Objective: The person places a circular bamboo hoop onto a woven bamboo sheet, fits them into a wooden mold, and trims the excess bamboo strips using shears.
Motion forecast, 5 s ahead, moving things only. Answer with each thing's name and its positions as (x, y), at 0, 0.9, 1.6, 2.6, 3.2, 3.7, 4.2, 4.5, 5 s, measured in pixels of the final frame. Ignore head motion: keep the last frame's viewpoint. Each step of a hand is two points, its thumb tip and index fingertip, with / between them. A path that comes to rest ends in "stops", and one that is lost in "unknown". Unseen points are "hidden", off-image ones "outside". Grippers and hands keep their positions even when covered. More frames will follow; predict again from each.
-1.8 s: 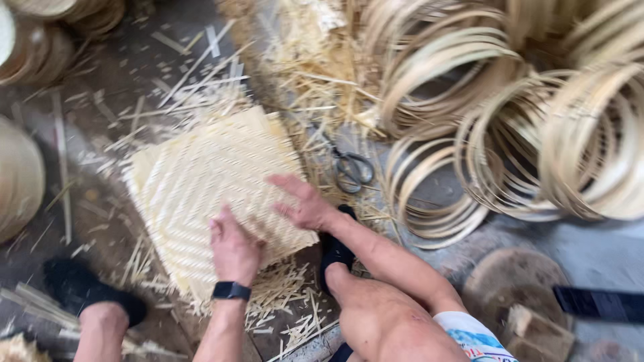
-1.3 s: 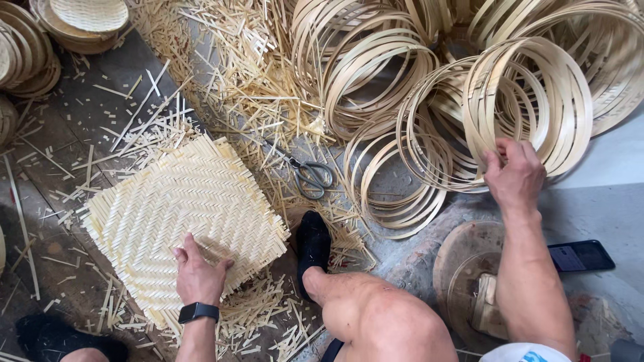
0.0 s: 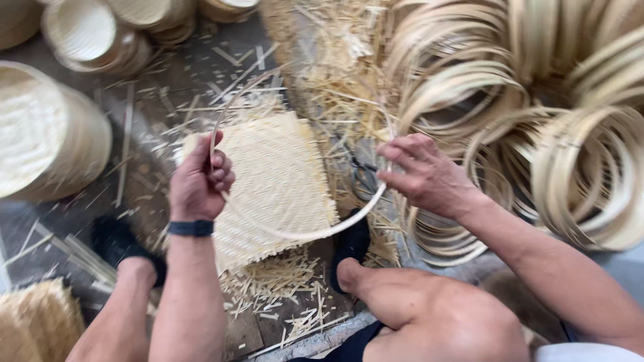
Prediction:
woven bamboo sheet: (264, 189) (264, 189) (264, 189) (264, 189) (264, 189) (264, 189) (264, 189) (264, 189) (245, 167)
thin bamboo hoop: (302, 151) (254, 139) (250, 142) (243, 174) (247, 176) (249, 176) (248, 176) (250, 178) (254, 175)
left hand: (199, 134)/(221, 134) (160, 172)/(175, 181) (148, 166)/(178, 173) (189, 202)/(179, 197) (195, 205)/(186, 200) (195, 204)/(187, 200) (197, 203)/(189, 196) (197, 204)/(191, 199) (238, 129)/(236, 118)
right hand: (391, 184)/(378, 173) (335, 88)/(317, 97) (330, 102)/(321, 125) (298, 159)/(296, 141) (301, 160)/(302, 152) (302, 160)/(303, 152) (301, 161)/(302, 154) (303, 161)/(304, 156) (246, 241)/(234, 207)

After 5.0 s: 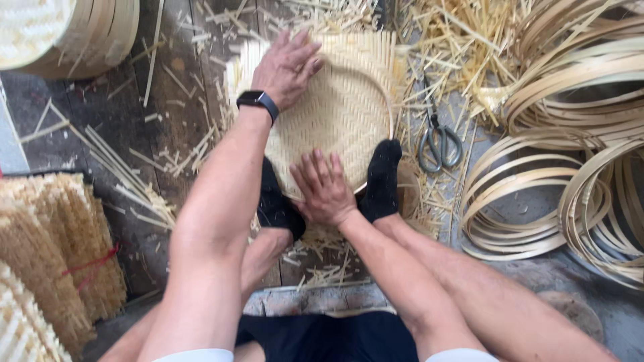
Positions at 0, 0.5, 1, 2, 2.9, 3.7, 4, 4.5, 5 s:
woven bamboo sheet: (317, 116) (320, 110) (321, 122) (319, 135) (314, 141) (313, 134) (311, 130) (326, 156) (316, 155)
thin bamboo hoop: (324, 128) (318, 122) (320, 130) (317, 139) (313, 141) (313, 136) (310, 131) (329, 156) (319, 152)
left hand: (320, 58)/(321, 39) (317, 51)/(316, 50) (324, 50)/(306, 71) (323, 54)/(304, 76) (253, 81)/(249, 98) (230, 116)/(225, 121) (225, 111)/(237, 114) (246, 112)/(265, 120) (269, 136)/(256, 131)
right hand: (294, 201)/(292, 164) (327, 67)/(340, 45) (361, 60)/(373, 55) (355, 57)/(365, 58) (281, 60)/(296, 50) (386, 145)/(400, 129) (378, 106)/(373, 131) (418, 100)/(400, 89) (379, 121)/(389, 109)

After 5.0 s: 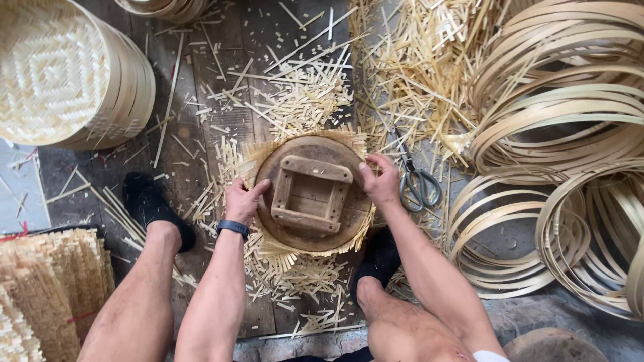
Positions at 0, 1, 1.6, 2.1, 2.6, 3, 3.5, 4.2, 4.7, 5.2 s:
woven bamboo sheet: (308, 197) (309, 193) (318, 197) (316, 195) (314, 193) (308, 182) (306, 182) (310, 181) stops
thin bamboo hoop: (310, 195) (311, 191) (318, 194) (317, 194) (315, 191) (308, 182) (307, 181) (311, 181) stops
round wooden mold: (311, 194) (312, 191) (315, 195) (316, 195) (313, 192) (308, 181) (306, 181) (310, 181) stops
metal shears: (413, 175) (413, 175) (413, 175) (413, 175) (407, 171) (403, 188) (375, 171) (380, 167) (387, 162) (386, 165)
left hand: (267, 182)/(256, 179) (269, 182)/(249, 187) (312, 158)/(307, 144) (319, 151)/(303, 120) (350, 197)/(284, 169) (347, 185)/(313, 147) (345, 195)/(331, 154) (330, 219)/(347, 178) (346, 212)/(326, 169) (344, 215)/(331, 176)
right hand: (363, 164)/(372, 153) (292, 226)/(299, 209) (339, 167)/(358, 163) (356, 157)/(373, 153) (407, 200)/(414, 191) (395, 200)/(411, 193) (387, 182)/(398, 177) (391, 174)/(400, 174) (398, 169)/(409, 171) (399, 168)/(410, 166)

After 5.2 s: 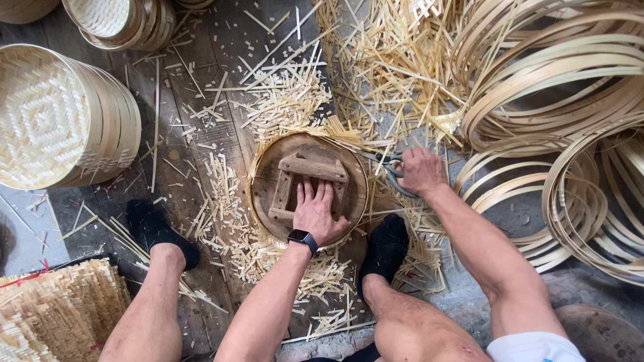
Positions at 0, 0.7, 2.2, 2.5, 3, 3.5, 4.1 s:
woven bamboo sheet: (308, 189) (305, 190) (300, 192) (299, 191) (299, 192) (298, 195) (297, 202)
thin bamboo hoop: (308, 190) (307, 191) (300, 194) (299, 192) (299, 193) (298, 197) (297, 202)
round wooden mold: (308, 189) (307, 191) (299, 193) (298, 192) (298, 193) (297, 197) (297, 202)
metal shears: (384, 161) (369, 155) (377, 162) (349, 157) (350, 155) (353, 162) (370, 164)
left hand: (343, 219)/(326, 180) (325, 236)/(327, 192) (325, 226)/(310, 177) (341, 187)/(293, 173) (341, 208)/(302, 176) (330, 227)/(308, 182) (308, 250)/(316, 198)
right hand: (397, 162)/(409, 158) (384, 163)/(387, 149) (390, 165)/(400, 165) (367, 163)/(376, 150) (368, 159)/(374, 149) (371, 156)/(377, 155) (385, 167)/(395, 166)

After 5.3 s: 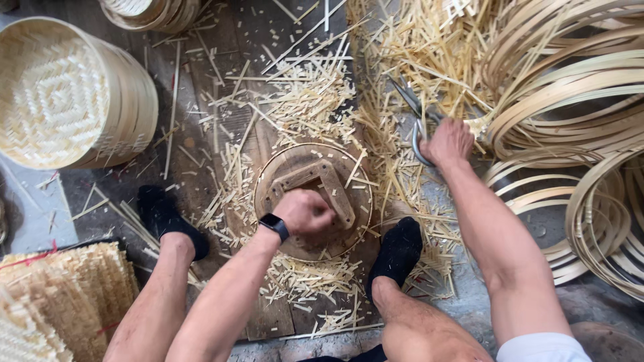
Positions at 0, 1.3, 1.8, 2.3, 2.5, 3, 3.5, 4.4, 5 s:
woven bamboo sheet: (313, 201) (313, 203) (310, 204) (315, 185) (316, 185) (294, 184) (268, 173) (292, 186) (222, 139)
thin bamboo hoop: (313, 201) (313, 203) (310, 204) (315, 185) (316, 185) (294, 184) (268, 173) (292, 186) (222, 139)
round wooden mold: (313, 201) (312, 203) (311, 202) (316, 182) (317, 182) (300, 177) (360, 219) (314, 205) (291, 198)
metal shears: (421, 121) (422, 140) stops
left hand: (328, 210)/(324, 206) (269, 173)/(265, 175) (263, 218)/(263, 222) (291, 227)/(290, 232) (292, 230)/(293, 231) (272, 213)/(262, 217) (235, 200)/(233, 176) (359, 201)/(331, 172) (234, 198)/(236, 187)
right hand: (430, 144)/(445, 133) (365, 208)/(371, 207) (365, 208)/(369, 208) (371, 202)/(374, 200) (370, 201)/(375, 202) (331, 194)/(341, 168) (427, 199)/(388, 178) (379, 224)/(388, 211) (384, 219)/(386, 212)

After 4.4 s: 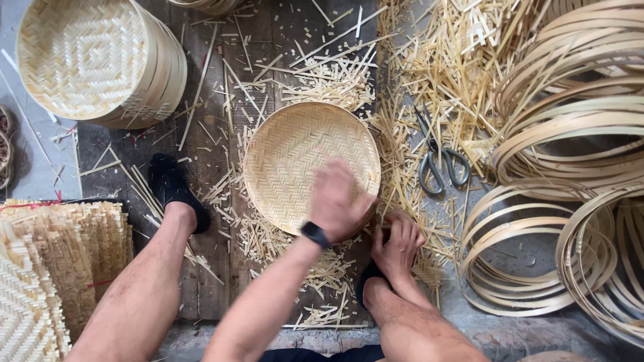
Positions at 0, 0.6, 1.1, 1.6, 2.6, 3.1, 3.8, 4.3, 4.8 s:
woven bamboo sheet: (312, 169) (257, 112) (42, 54) (47, 52) (50, 83) stops
thin bamboo hoop: (312, 169) (257, 112) (42, 54) (47, 52) (50, 83) stops
round wooden mold: (320, 194) (294, 186) stops
woven bamboo sheet: (20, 300) (20, 300) (20, 300) (20, 300) outside (3, 313) outside (308, 177) (311, 179)
left hand: (367, 200)/(345, 168) (247, 176)/(252, 165) (122, 111)/(124, 93) (125, 113)/(129, 93) (66, 298)/(55, 296) (116, 279)/(63, 280) outside (311, 257)/(316, 241) (259, 187)/(245, 183)
right hand: (381, 227)/(392, 216) (385, 224)/(388, 218) (388, 224)/(392, 217) (390, 220)/(395, 215) (362, 210)/(365, 216) (371, 211)/(369, 213) (370, 210)/(368, 214) (376, 191)/(374, 185) (368, 197)/(387, 180)

